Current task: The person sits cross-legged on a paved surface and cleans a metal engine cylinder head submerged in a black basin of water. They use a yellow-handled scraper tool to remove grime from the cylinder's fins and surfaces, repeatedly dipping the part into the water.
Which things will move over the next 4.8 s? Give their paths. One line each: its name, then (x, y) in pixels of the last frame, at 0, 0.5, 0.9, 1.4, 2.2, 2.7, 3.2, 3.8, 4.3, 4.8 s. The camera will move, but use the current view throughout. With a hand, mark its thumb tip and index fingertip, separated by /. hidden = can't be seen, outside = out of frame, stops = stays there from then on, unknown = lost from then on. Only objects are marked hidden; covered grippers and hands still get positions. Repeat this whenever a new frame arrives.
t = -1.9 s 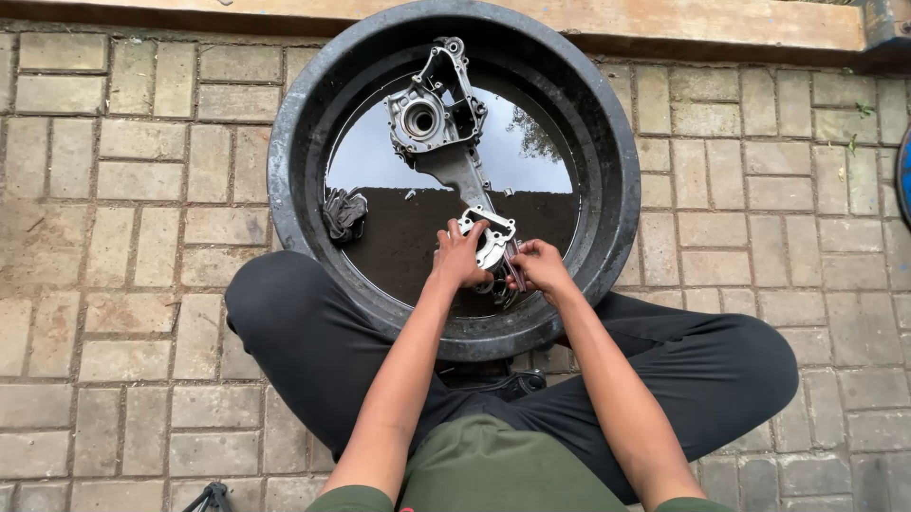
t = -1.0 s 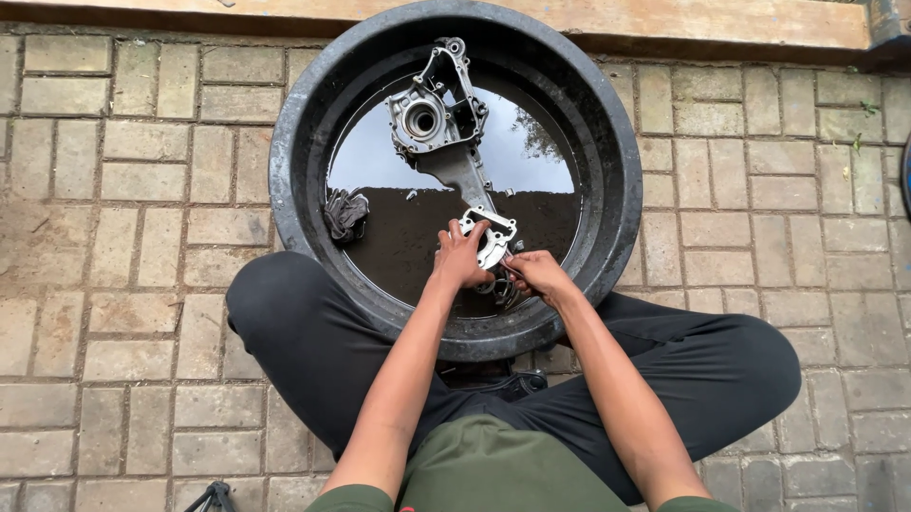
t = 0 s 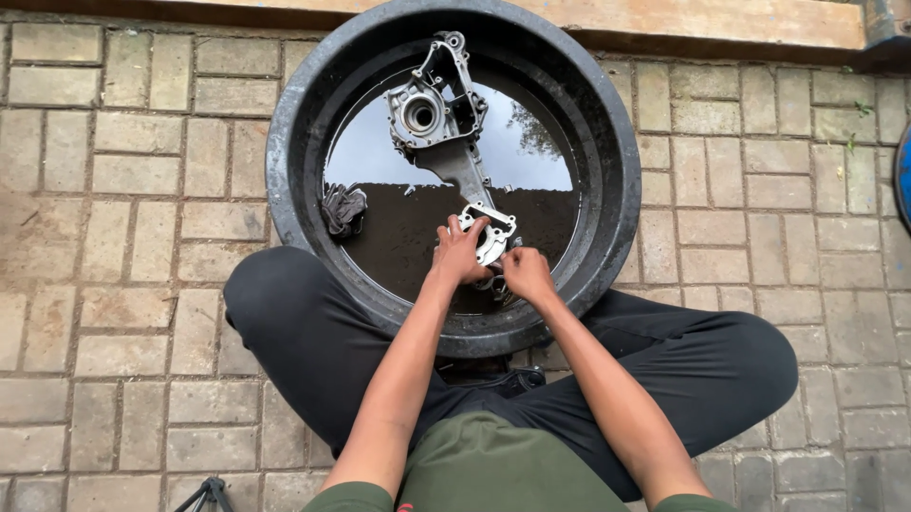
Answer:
right hand: (504, 254)/(502, 265) (510, 241)/(508, 249) (508, 252)/(506, 260) (506, 250)/(503, 258) (511, 244)/(509, 250) (504, 251)/(504, 254) (541, 223)/(534, 231) (498, 234)/(501, 237) (516, 240)/(515, 248) (503, 257)/(501, 263)

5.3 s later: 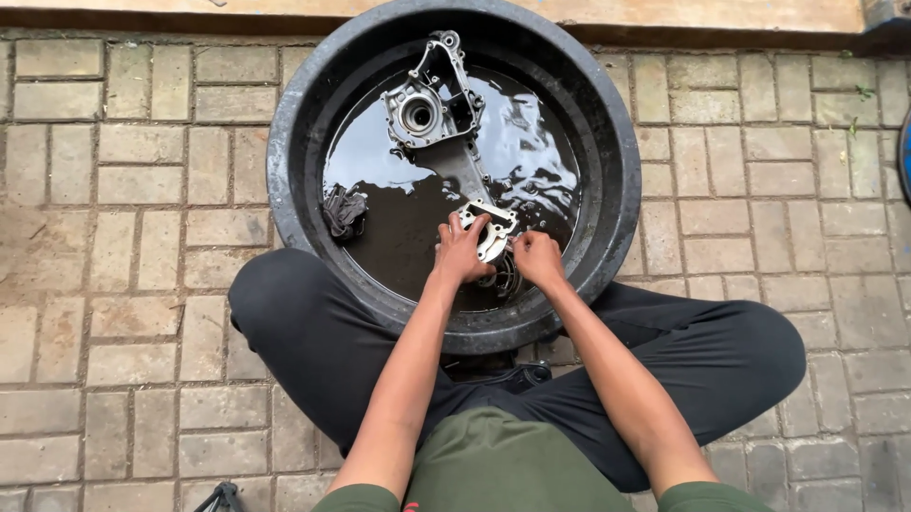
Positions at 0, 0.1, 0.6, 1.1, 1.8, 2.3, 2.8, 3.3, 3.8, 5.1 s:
reddish folded sandpaper strip: (510, 247) (504, 257) (510, 247) (509, 244) (508, 247) (491, 261) (499, 245) (504, 243) (511, 239) (507, 252)
right hand: (513, 240)/(511, 250) (506, 252)/(506, 260) (513, 241)/(512, 252) (512, 239)/(512, 247) (510, 244)/(510, 254) (492, 260)/(488, 274) (496, 245)/(493, 260) (504, 244)/(503, 254) (515, 248)/(515, 256) (504, 259)/(504, 262)

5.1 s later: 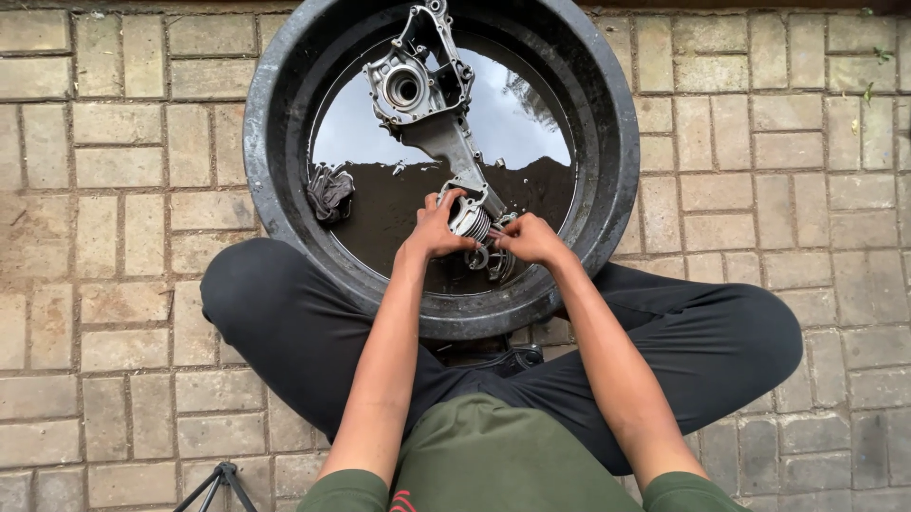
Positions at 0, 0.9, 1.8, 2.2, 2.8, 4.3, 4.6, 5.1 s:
finned metal engine cylinder: (467, 215) (405, 187) (338, 227) (334, 218) (339, 222) (361, 216) (356, 212) (365, 208)
yellow-handled scraper: hidden hidden hidden hidden hidden (457, 187) (521, 161) (530, 179)
reddish folded sandpaper strip: (497, 233) (488, 259) stops
left hand: (477, 248)/(464, 195) (436, 217)/(379, 181) (358, 226)/(317, 239) (355, 215)/(317, 229) (358, 220)/(319, 234) (381, 225)/(341, 221) (377, 222)/(337, 221) (384, 217)/(345, 217)
right hand: (494, 240)/(495, 243) (485, 247)/(491, 241) (408, 232)/(404, 214) (399, 204)/(396, 184) (395, 201)/(402, 182) (477, 193)/(475, 187) (512, 190)/(522, 178) (519, 192)/(529, 187)

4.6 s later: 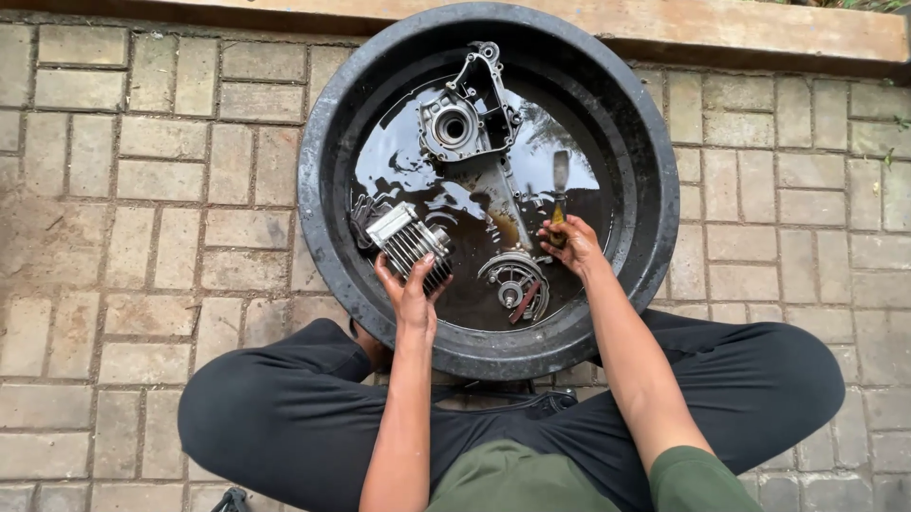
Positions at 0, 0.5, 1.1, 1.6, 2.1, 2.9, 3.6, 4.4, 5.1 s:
finned metal engine cylinder: (410, 243) (416, 239) (419, 240) (425, 237) (444, 233) (483, 226) (493, 225) (486, 253) (482, 252)
yellow-handled scraper: (559, 201) (561, 217) (567, 193) (574, 164) (583, 170) (549, 212) (570, 245) (546, 265) (547, 258)
left hand: (432, 255)/(388, 250) (436, 250)/(393, 246) (440, 250)/(395, 245) (446, 249)/(401, 243) (464, 251)/(414, 232) (505, 256)/(457, 214) (515, 263)/(477, 212) (503, 294)/(476, 237) (499, 294)/(472, 238)
right hand: (549, 228)/(559, 216) (550, 228)/(559, 223) (556, 224)/(563, 223) (570, 166)/(551, 175) (576, 152)/(570, 183) (546, 232)/(545, 220) (580, 260)/(572, 243) (552, 268)/(571, 279) (557, 262)/(567, 270)

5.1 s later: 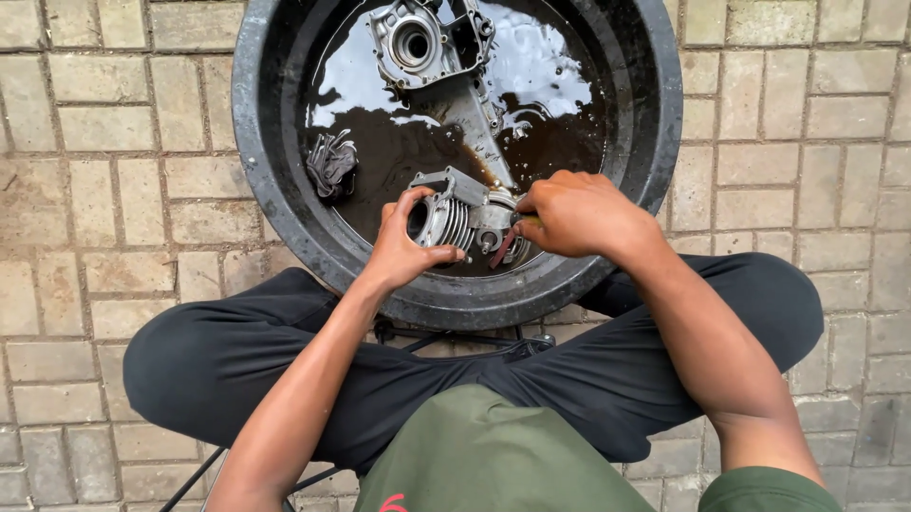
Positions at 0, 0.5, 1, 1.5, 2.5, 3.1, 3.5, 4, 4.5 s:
finned metal engine cylinder: (444, 212) (436, 206) (434, 202) (435, 205) (424, 196) (433, 203) stops
left hand: (463, 261)/(433, 194) (456, 253)/(420, 189) (455, 249)/(416, 184) (456, 257)/(420, 187) (450, 243)/(406, 178) (456, 253)/(418, 183) stops
right hand: (525, 225)/(538, 232) (515, 227)/(524, 224) (522, 226)/(523, 211) (518, 225)/(521, 212) (527, 228)/(522, 216) (519, 236)/(521, 221) stops

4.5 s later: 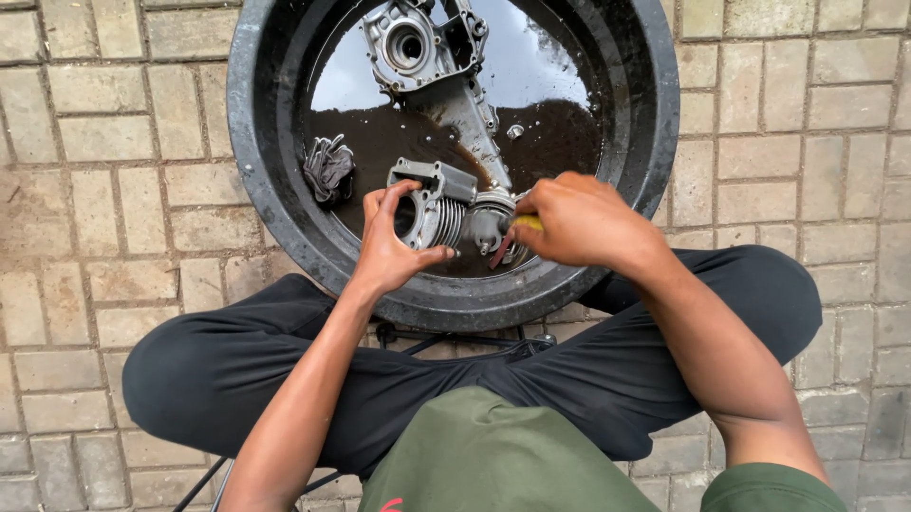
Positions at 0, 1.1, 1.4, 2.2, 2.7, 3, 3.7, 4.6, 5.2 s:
yellow-handled scraper: (508, 226) (508, 213) (503, 222) (499, 231) (502, 232) (491, 242) (500, 228) (502, 218) (510, 179)
left hand: (450, 256)/(418, 187) (438, 246)/(396, 180) (442, 254)/(403, 185) (445, 260)/(415, 190) (444, 262)/(422, 189) (442, 260)/(418, 187) (442, 267)/(421, 194) (449, 262)/(420, 191) (442, 250)/(398, 189)
right hand: (517, 233)/(520, 223) (544, 230)/(533, 203) (538, 232)/(531, 218) (520, 245)/(522, 227) (524, 247)/(525, 226) (519, 253)/(516, 235) (515, 248)/(518, 231) (523, 233)/(523, 208) (476, 211)/(480, 192)

